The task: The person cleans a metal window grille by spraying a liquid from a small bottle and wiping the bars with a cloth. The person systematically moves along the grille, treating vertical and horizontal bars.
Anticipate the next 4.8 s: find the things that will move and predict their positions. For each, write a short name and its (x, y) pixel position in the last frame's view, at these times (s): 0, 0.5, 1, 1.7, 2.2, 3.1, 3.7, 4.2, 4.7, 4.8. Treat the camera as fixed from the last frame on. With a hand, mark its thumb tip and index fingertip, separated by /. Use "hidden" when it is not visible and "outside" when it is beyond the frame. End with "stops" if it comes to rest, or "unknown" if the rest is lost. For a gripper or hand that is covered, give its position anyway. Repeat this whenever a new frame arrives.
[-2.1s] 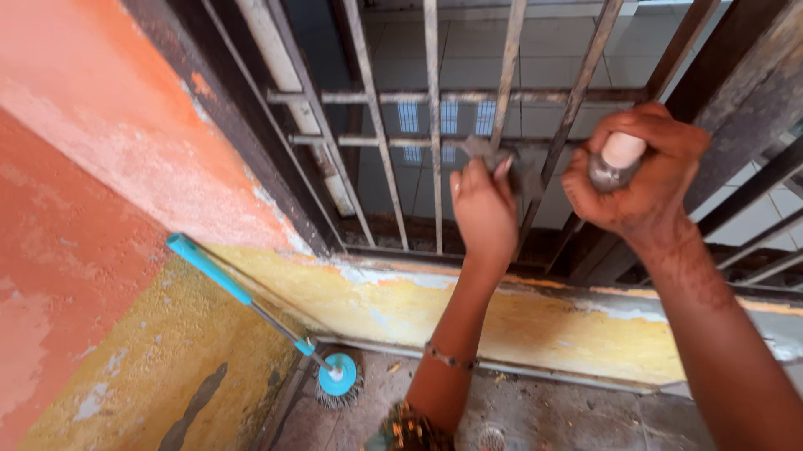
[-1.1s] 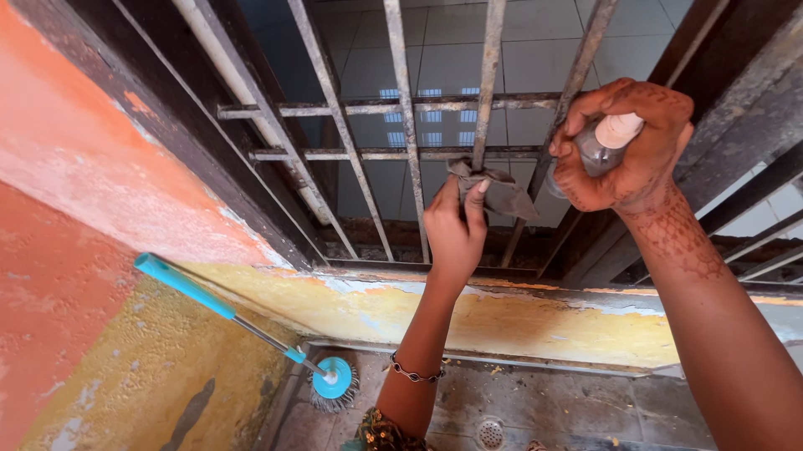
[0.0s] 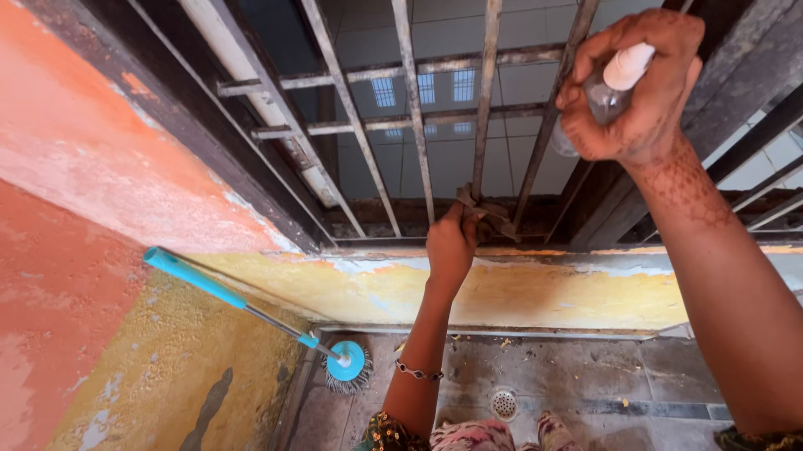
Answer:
small clear spray bottle: (607, 94) (586, 91) (555, 103) (552, 101) (538, 105) (538, 109) (520, 136) (524, 133) (545, 128) (545, 127)
gray-brown wiping cloth: (483, 212) (469, 233) (438, 143) (430, 199) (431, 156) (432, 157) (432, 176) (432, 170) (440, 152) (444, 155)
left hand: (475, 215)/(471, 209) (460, 249)/(463, 238) (438, 148)/(428, 150) (440, 206)/(429, 190) (434, 156)/(434, 144) (432, 136)/(436, 142) (435, 160)/(439, 167) (440, 170)/(437, 168) (450, 135)/(451, 152) (453, 137)/(452, 155)
right hand: (577, 84)/(628, 44) (557, 66)/(589, 25) (531, 88)/(571, 53) (530, 88)/(561, 52) (513, 92)/(545, 55) (507, 101)/(541, 64) (496, 120)/(517, 98) (502, 114)/(522, 107) (520, 119)/(555, 96) (524, 119)/(560, 96)

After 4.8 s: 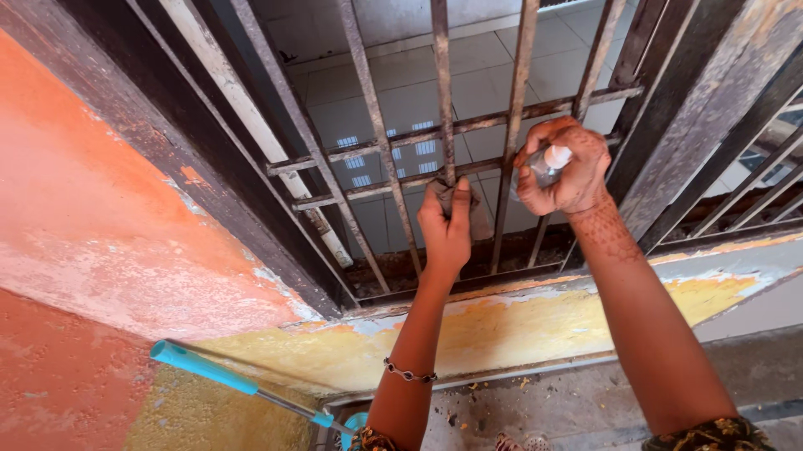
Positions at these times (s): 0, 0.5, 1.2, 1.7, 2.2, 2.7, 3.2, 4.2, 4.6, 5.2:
gray-brown wiping cloth: (457, 200) (462, 242) (450, 195) (459, 226) (462, 258) (453, 200) (456, 214) (473, 192) (468, 197) (467, 261)
left hand: (463, 183)/(463, 199) (466, 235)/(465, 235) (454, 198)/(453, 184) (464, 228)/(466, 221) (461, 261)/(455, 235) (459, 205)/(464, 196) (461, 222)/(454, 199) (471, 196)/(470, 192) (471, 199)/(469, 200) (465, 271)/(465, 258)
right hand: (524, 160)/(553, 139) (517, 159)/(539, 152) (520, 160)/(542, 138) (517, 159)/(541, 149) (520, 157)/(544, 142) (520, 158)/(542, 137) (517, 157)/(539, 137) (523, 158)/(547, 143) (520, 161)/(544, 152) (521, 158)/(542, 148)

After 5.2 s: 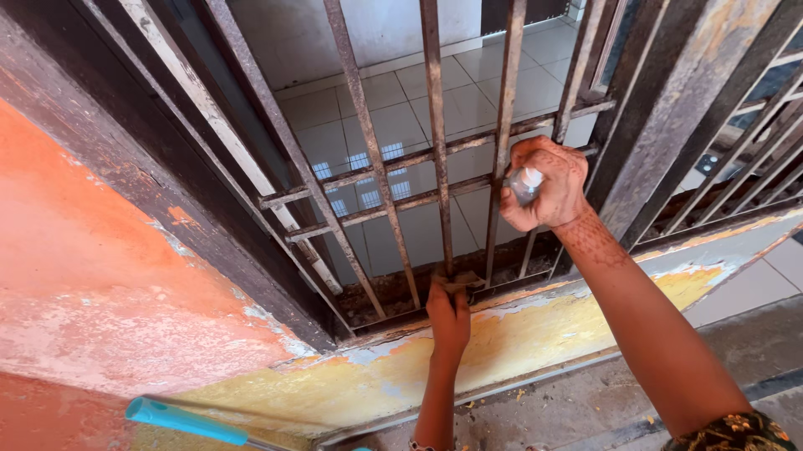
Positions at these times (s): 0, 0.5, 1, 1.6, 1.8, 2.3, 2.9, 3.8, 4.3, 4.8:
gray-brown wiping cloth: (457, 282) (449, 213) (452, 259) (453, 220) (454, 213) (458, 246) (459, 293) (405, 248) (411, 234) (417, 225)
left hand: (456, 292)/(454, 278) (457, 216)/(452, 200) (456, 273)/(445, 248) (460, 232)/(446, 223) (455, 220)/(443, 235) (459, 255)/(451, 265) (463, 305)/(457, 298) (424, 256)/(388, 237) (401, 236)/(413, 225) (405, 226)/(417, 217)

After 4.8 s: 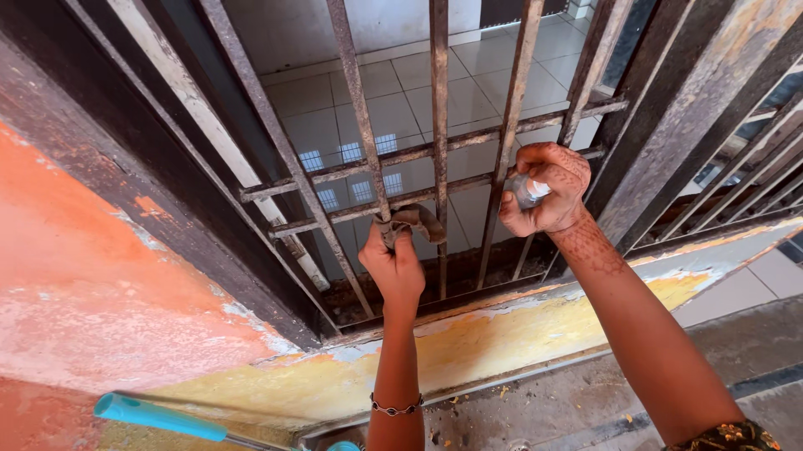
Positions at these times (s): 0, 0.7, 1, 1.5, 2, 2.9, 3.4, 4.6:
gray-brown wiping cloth: (412, 223) (417, 290) (410, 249) (398, 229) (408, 278) (397, 236) (407, 311) (369, 307)
left hand: (399, 224)/(412, 215) (416, 298)/(420, 283) (409, 260)/(408, 245) (398, 245)/(379, 233) (411, 286)/(400, 288) (397, 249)/(386, 232) (408, 326)/(400, 303) (371, 310)/(369, 295)

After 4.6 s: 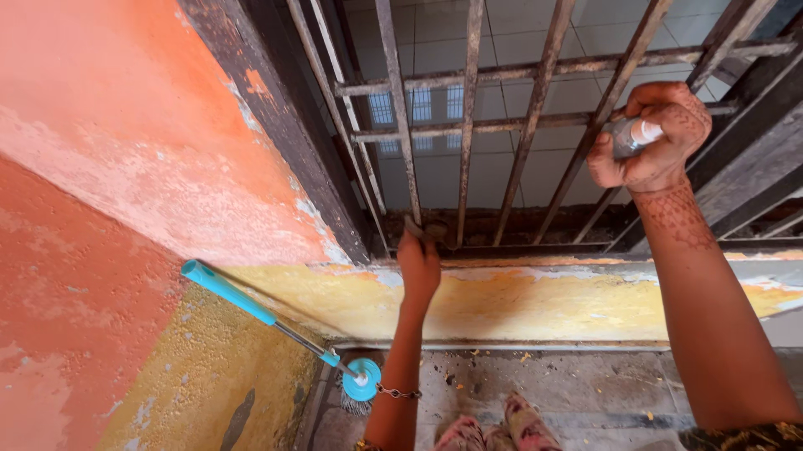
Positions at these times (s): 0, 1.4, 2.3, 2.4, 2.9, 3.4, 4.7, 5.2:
small clear spray bottle: (630, 135) (642, 133) (652, 134) (647, 133) (642, 125) (653, 126) (637, 133) (649, 137)
gray-brown wiping cloth: (424, 232) (369, 230) (392, 221) (395, 237) (285, 157) (371, 261) (396, 274) (416, 251)
left hand: (426, 235)/(427, 219) (388, 246)/(367, 222) (398, 230)/(378, 216) (402, 250)/(376, 233) (308, 167)/(264, 142) (381, 278)/(368, 256) (387, 291)/(388, 266) (413, 278)/(415, 242)
right hand: (606, 126)/(646, 106) (613, 124)/(650, 122) (626, 129)/(652, 140) (623, 127)/(662, 112) (612, 122)/(650, 107) (612, 128)/(644, 117) (615, 133)/(636, 139) (628, 130)/(655, 123)

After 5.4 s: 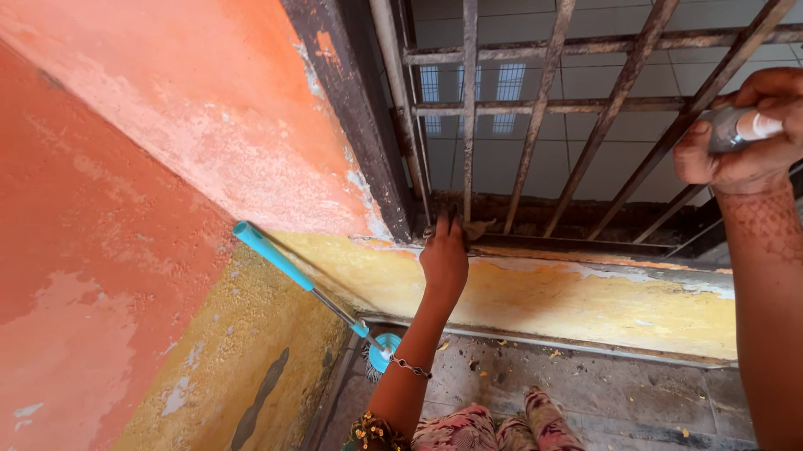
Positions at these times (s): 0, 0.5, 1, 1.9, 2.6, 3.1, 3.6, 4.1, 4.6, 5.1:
small clear spray bottle: (737, 129) (581, 261) (460, 250) (460, 265) (476, 281) (544, 257) (559, 179) (565, 184) (570, 175) (573, 187)
gray-brown wiping cloth: (459, 227) (460, 226) (448, 218) (443, 220) (462, 227) (455, 152) (471, 233) (434, 217) (434, 221) (476, 217)
left hand: (452, 241)/(456, 216) (451, 243)/(454, 216) (472, 240)/(466, 221) (461, 242)/(452, 218) (452, 244)/(453, 218) (470, 181)/(465, 131) (468, 265)/(476, 231) (439, 233)/(440, 210) (444, 237)/(442, 210) (470, 238)/(481, 213)
right hand: (713, 124)/(749, 115) (570, 249)/(613, 224) (445, 240)/(488, 209) (437, 263)/(461, 233) (461, 276)/(481, 251) (530, 241)/(571, 221) (538, 166)/(563, 143) (545, 172)/(570, 151) (550, 171)/(569, 152) (551, 180)/(570, 164)

